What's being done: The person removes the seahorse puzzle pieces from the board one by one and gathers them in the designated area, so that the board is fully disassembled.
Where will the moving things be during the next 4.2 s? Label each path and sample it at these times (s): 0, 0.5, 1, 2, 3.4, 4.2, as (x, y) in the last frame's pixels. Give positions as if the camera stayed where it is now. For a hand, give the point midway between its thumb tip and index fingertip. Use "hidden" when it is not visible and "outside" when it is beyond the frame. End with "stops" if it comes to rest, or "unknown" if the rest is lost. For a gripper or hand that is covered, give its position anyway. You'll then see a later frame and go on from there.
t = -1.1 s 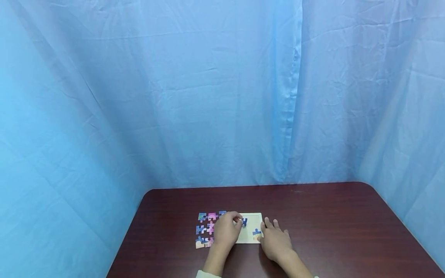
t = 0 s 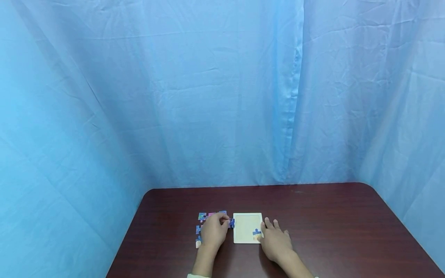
dark blue puzzle piece: (232, 223) (228, 225) (224, 225) (222, 227) hidden (222, 227)
left hand: (233, 218) (227, 220) (224, 220) (224, 221) (241, 226) (255, 232)

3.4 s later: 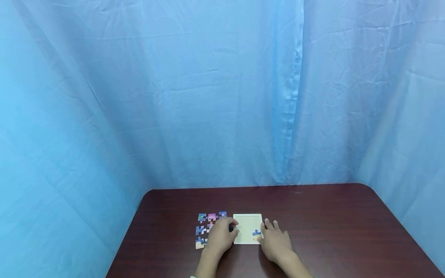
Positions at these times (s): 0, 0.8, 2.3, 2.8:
left hand: (241, 226) (255, 233) stops

